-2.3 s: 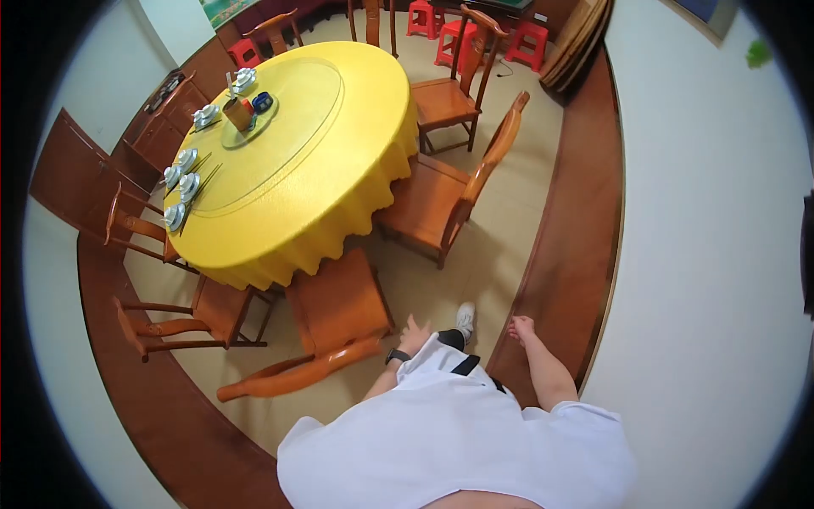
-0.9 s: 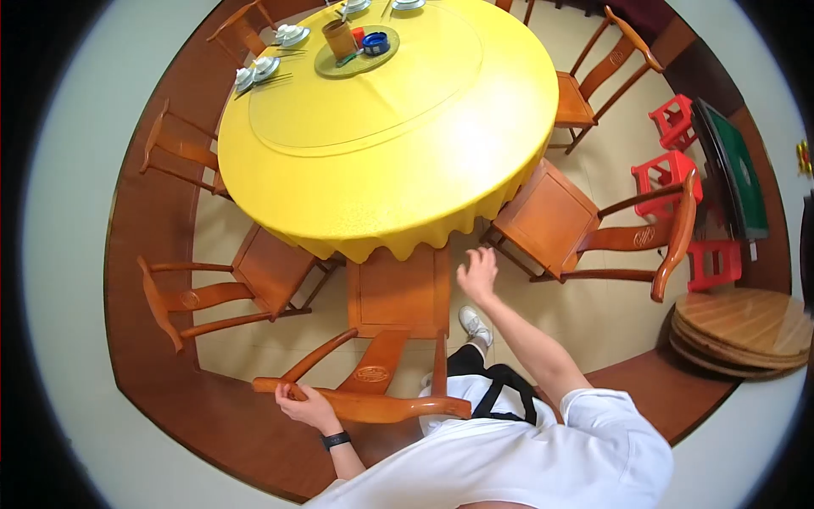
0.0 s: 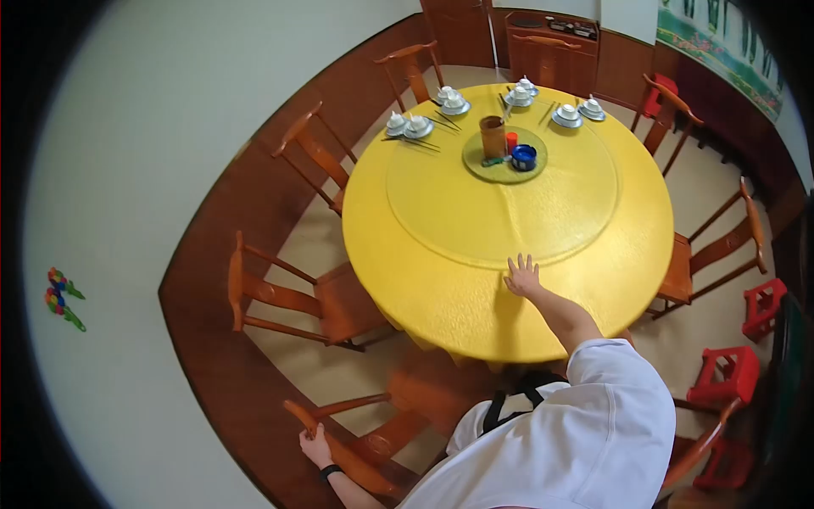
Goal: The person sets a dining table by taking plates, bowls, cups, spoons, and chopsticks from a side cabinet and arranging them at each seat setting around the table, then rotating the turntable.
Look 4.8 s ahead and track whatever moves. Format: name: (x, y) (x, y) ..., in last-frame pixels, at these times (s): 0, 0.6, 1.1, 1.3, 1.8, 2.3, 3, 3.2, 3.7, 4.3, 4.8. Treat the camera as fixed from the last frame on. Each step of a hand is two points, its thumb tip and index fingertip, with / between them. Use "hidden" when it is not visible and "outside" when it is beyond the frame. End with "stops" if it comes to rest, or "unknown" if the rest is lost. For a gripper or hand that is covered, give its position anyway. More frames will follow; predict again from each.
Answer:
round glass turntable: (504, 178) (505, 185) (503, 185) (504, 185) (503, 186) (503, 186) (503, 185) (482, 174) stops
blue-rimmed plate with bowl, cup and spoon: (417, 126) (417, 126) (417, 126) (417, 126) (417, 126) (417, 126) (417, 126) (479, 247) (491, 246) (536, 201) (552, 171)
pair of black chopsticks: (420, 143) (420, 143) (420, 143) (420, 143) (420, 143) (420, 143) (420, 143) (509, 235) (520, 224) (546, 189) (548, 160)
left hand: (315, 424)/(305, 425) (351, 395)/(324, 397) (423, 338)/(396, 332) (421, 327)/(395, 321) (443, 332)/(421, 320) (433, 350)/(416, 348) (473, 242)/(457, 222) (479, 213)/(468, 209) (482, 219)/(478, 217) (519, 182)/(517, 181) (537, 161)/(534, 162)
right hand: (505, 279)/(510, 257) (521, 271)/(526, 253) (556, 260)/(565, 244) (563, 247)/(578, 237) (551, 256)/(565, 244) unknown

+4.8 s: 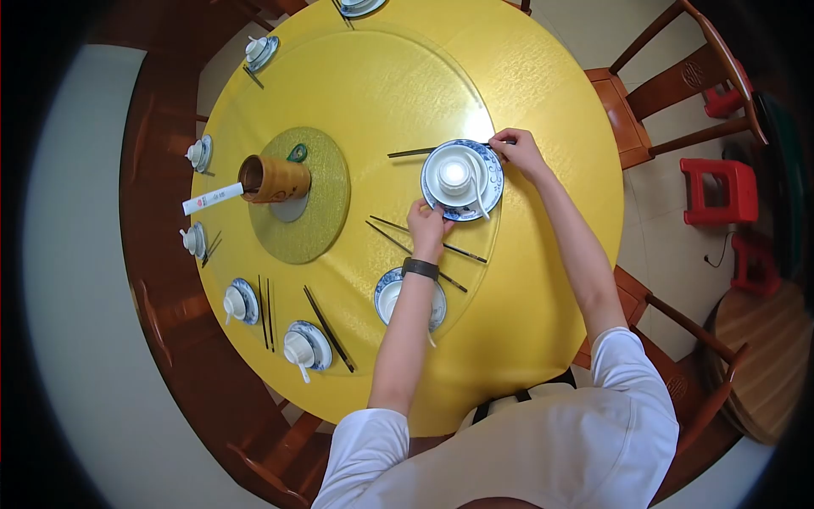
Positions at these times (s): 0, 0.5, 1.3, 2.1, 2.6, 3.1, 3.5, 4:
blue-rimmed plate with bowl, cup and spoon: (460, 179) (456, 157) (554, 118) (552, 104) stops
blue-rimmed plate with bowl, cup and spoon: (402, 299) (402, 299) (402, 299) (402, 299) (402, 299) (414, 295) (422, 315) (438, 319)
pair of black chopsticks: (432, 149) (425, 132) (522, 86) (531, 74) stops
pair of black chopsticks: (420, 246) (420, 246) (420, 246) (420, 246) (408, 228) (412, 239) (437, 277) (435, 271)
left hand: (441, 204)/(434, 199) (440, 184)/(432, 179) (533, 136)/(525, 132) (485, 166)/(477, 137) (387, 315)/(380, 305) (398, 317)/(391, 309) (409, 336)/(391, 316) (424, 342)/(408, 320)
right hand: (490, 141)/(491, 143) (482, 123)/(483, 125) (577, 96)/(578, 98) (595, 64)/(597, 60) (424, 257)/(417, 231) (453, 274)/(443, 258) (484, 300)/(480, 288) (471, 306)/(469, 306)

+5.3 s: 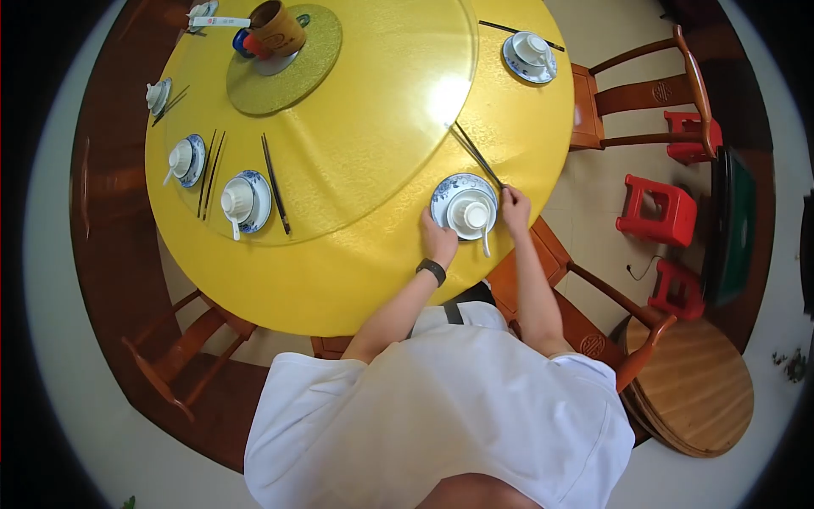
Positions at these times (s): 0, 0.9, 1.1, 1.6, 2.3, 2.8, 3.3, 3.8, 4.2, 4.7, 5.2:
blue-rimmed plate with bowl, cup and spoon: (246, 201) (246, 201) (246, 201) (246, 201) (246, 201) (246, 201) (246, 201) (251, 206) (272, 239) (299, 290) (299, 293)
pair of black chopsticks: (276, 183) (276, 183) (276, 183) (276, 183) (276, 183) (276, 183) (276, 183) (291, 179) (316, 211) (345, 287) (333, 286)
left hand: (443, 226)/(427, 208) (478, 206)/(464, 191) (473, 202)/(465, 192) (467, 207)/(446, 190) (449, 218)/(445, 202) (440, 218)/(436, 209) (239, 244)/(230, 243) (251, 230)/(246, 228) (274, 265)/(260, 256) (300, 315)/(285, 305) (274, 310)/(263, 303)
right hand: (506, 189)/(505, 186) (479, 235)/(489, 222) (496, 228)/(500, 218) (487, 217)/(494, 194) (460, 221)/(465, 190) (461, 229)/(468, 188) (308, 222)/(309, 202) (304, 216)/(309, 203) (317, 245)/(322, 229) (350, 316)/(355, 310) (337, 313)/(349, 307)

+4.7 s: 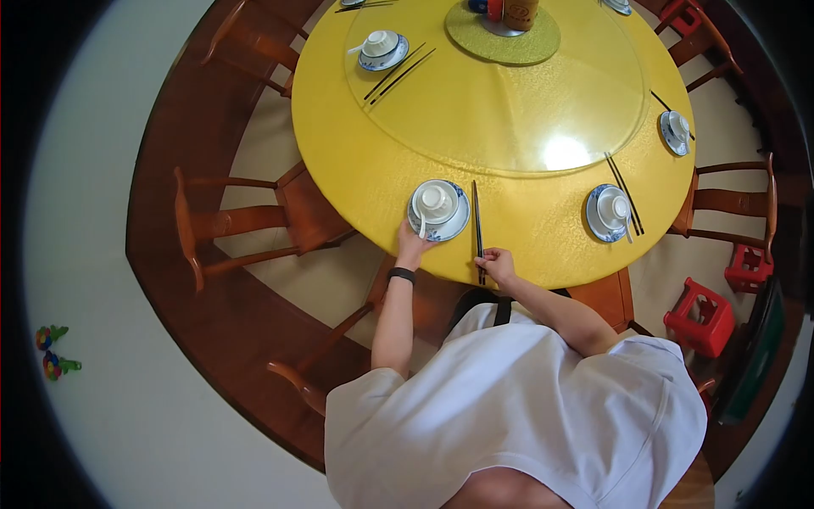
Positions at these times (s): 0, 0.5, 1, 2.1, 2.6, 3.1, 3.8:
pair of black chopsticks: (478, 232) (470, 223) (464, 219) stops
pair of black chopsticks: (399, 74) (399, 74) (399, 74) (401, 77) (356, 137) (356, 153) (352, 151)
left hand: (427, 230)/(411, 216) (408, 210)/(395, 200) (444, 210)/(432, 186) (361, 181)/(340, 176) stops
right hand: (475, 257)/(479, 255) (465, 247)/(477, 249) (459, 243)/(472, 246) (390, 86)/(381, 81) (343, 147)/(339, 145) (345, 172)/(332, 161) (401, 52)/(408, 50)

